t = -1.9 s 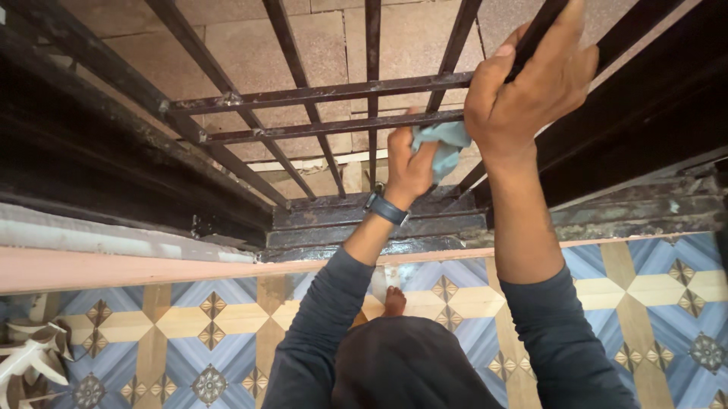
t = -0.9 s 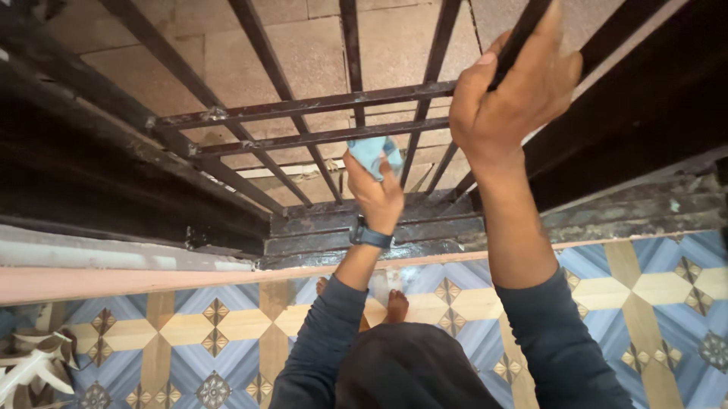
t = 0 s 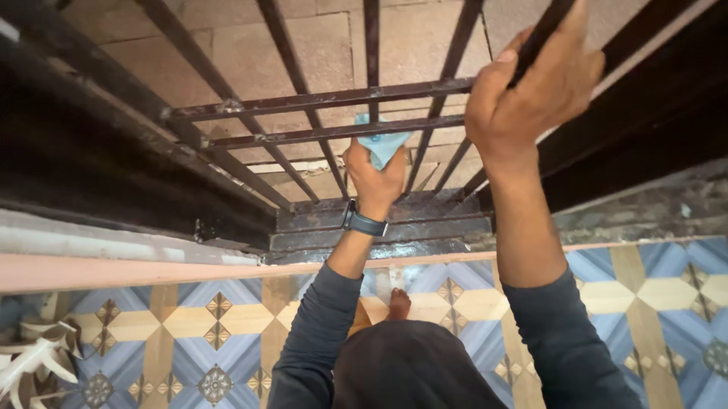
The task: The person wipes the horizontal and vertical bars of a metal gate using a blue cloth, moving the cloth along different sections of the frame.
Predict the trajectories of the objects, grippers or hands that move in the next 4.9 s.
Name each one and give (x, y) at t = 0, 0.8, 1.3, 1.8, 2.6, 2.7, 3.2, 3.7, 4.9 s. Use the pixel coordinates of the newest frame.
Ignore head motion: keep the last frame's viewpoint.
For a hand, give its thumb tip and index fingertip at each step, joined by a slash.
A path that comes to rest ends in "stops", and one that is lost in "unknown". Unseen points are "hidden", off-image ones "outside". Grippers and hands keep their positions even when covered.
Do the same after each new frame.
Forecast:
light blue cloth: (381, 142) (387, 137) (379, 173) (370, 164) (380, 183) (378, 174) (373, 168) (337, 204) (328, 153)
left hand: (401, 143)/(384, 131) (402, 142)/(390, 126) (391, 174)/(384, 162) (379, 169)/(375, 151) (388, 182)/(386, 173) (388, 171)/(389, 164) (383, 169)/(386, 158) (349, 196)/(342, 186) (346, 148)/(339, 134)
right hand: (510, 56)/outside (518, 53)/outside (513, 49)/outside (377, 187)/(427, 156) (433, 132)/(417, 140) (434, 134)/(417, 141) (432, 129)/(418, 139) (433, 140)/(418, 145) (373, 152)/(386, 125)

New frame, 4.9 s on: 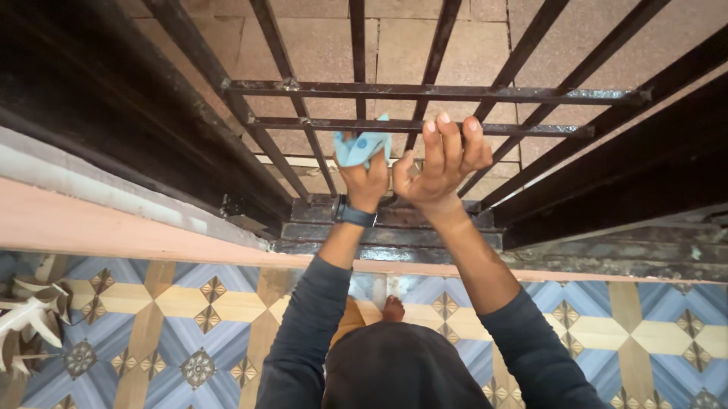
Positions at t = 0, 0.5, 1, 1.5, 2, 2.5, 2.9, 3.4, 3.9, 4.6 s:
light blue cloth: (362, 148) (368, 177) (363, 169) (307, 170) (325, 171) (323, 146) (335, 172) (307, 173) (322, 130) (343, 134)
left hand: (381, 145)/(375, 131) (377, 179)/(375, 170) (376, 172)/(381, 161) (309, 174)/(291, 163) (341, 172)/(335, 161) (342, 144)/(316, 131) (345, 172)/(330, 162) (308, 173)/(292, 170) (339, 131)/(317, 115) (385, 158)/(362, 123)

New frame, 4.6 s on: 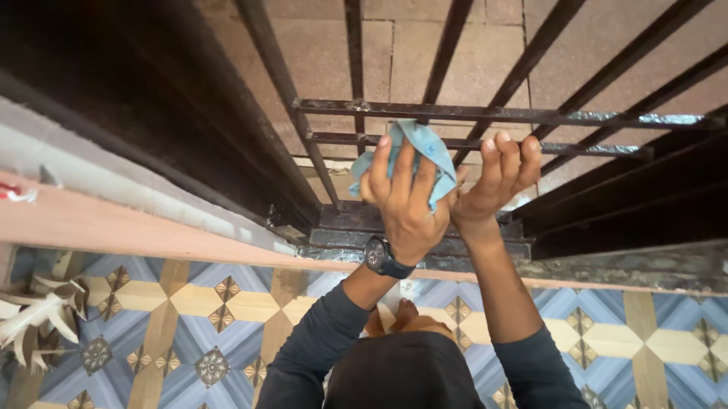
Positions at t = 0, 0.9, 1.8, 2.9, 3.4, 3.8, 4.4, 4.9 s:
light blue cloth: (409, 155) (436, 183) (479, 170) (468, 165) (554, 174) (526, 160) (527, 165) (579, 175)
left hand: (452, 180)/(431, 144) (448, 208)/(444, 178) (441, 155)/(431, 150) (440, 149)/(427, 133) (432, 153)/(428, 130) stops
right hand: (462, 165)/(489, 143) (473, 181)/(491, 150) (474, 180)/(489, 153) (426, 209)/(443, 176) (523, 181)/(563, 168) (498, 173)/(531, 130) (518, 172)/(532, 141) (561, 179)/(589, 148)

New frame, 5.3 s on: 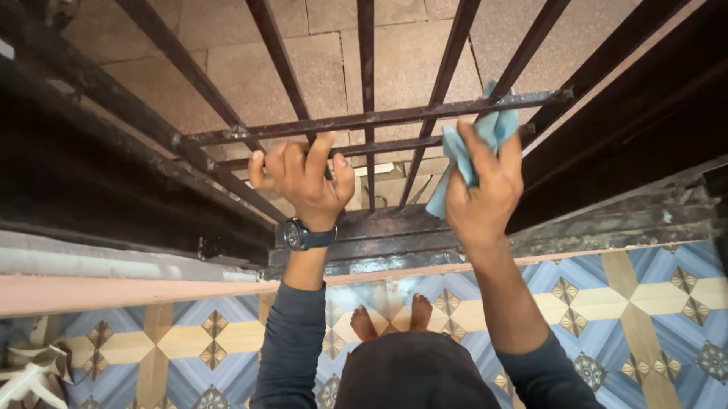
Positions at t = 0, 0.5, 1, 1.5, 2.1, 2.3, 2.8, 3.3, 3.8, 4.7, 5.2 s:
light blue cloth: (475, 142) (472, 147) (429, 133) (418, 168) (464, 124) (447, 136) (430, 146) (496, 151) (473, 161) (385, 153) (438, 140)
right hand: (466, 160)/(464, 122) (457, 168)/(456, 145) (412, 160)/(412, 124) (402, 179)/(399, 162) (399, 176)/(401, 149) (401, 170)/(406, 149) (407, 186)/(401, 166) (441, 183)/(445, 154) (431, 190)/(431, 177) (358, 187)/(346, 173) (407, 164)/(400, 153)

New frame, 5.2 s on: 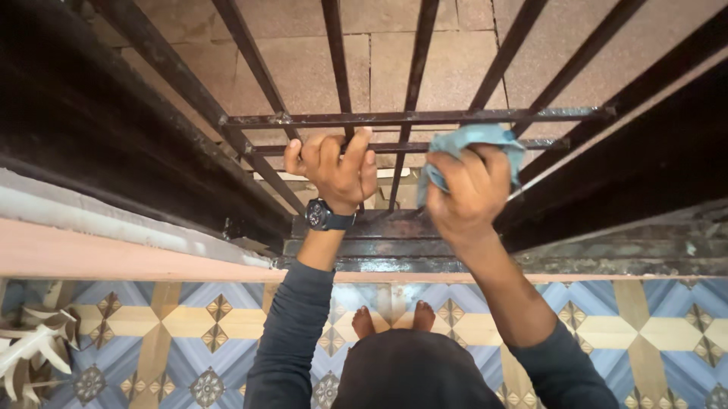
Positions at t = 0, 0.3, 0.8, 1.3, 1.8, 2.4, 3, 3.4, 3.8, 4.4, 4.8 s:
light blue cloth: (473, 145) (408, 158) (337, 122) (417, 118) (341, 33) (337, 96) (396, 95) (414, 113) (466, 94) (477, 107) (533, 87)
left hand: (370, 153)/(367, 134) (372, 156)/(369, 127) (355, 150)/(344, 132) (371, 154)/(338, 142) (370, 154)/(338, 136) (379, 158)/(343, 133) (375, 156)/(341, 141) (377, 163)/(343, 138) (373, 153)/(342, 136) (374, 152)/(343, 134) (370, 157)/(341, 140)
right hand: (439, 166)/(435, 154) (391, 185)/(378, 171) (275, 159)/(261, 137) (398, 153)/(392, 139) (319, 67)/(321, 4) (338, 80)/(356, 11) (397, 64)/(431, 8) (428, 107)/(442, 48) (473, 59)/(509, 20) (481, 77)/(521, 39) (549, 47)/(574, 29)

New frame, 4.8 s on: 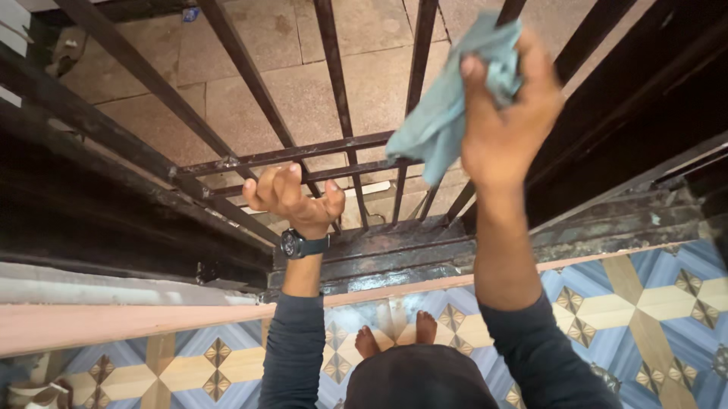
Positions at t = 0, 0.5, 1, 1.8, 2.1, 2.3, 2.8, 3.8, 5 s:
light blue cloth: (457, 97) (484, 95) (539, 86) (411, 121) (391, 181) (362, 218) (187, 172) (238, 125) (155, 123)
left hand: (328, 179)/(295, 167) (328, 178)/(295, 166) (325, 177)/(295, 163) (324, 173)/(289, 160) (392, 241)/(338, 215) (359, 230)/(318, 198) (203, 183)/(159, 192) (229, 145)/(181, 116) (209, 147)/(192, 126)
right hand: (463, 60)/(481, 42) (496, 55)/(507, 38) (564, 46)/(598, 32) (404, 121)/(405, 90) (393, 183)/(399, 167) (347, 243)/(344, 203) (385, 104)/(416, 44) (373, 78)/(401, 47) (383, 76)/(415, 35)

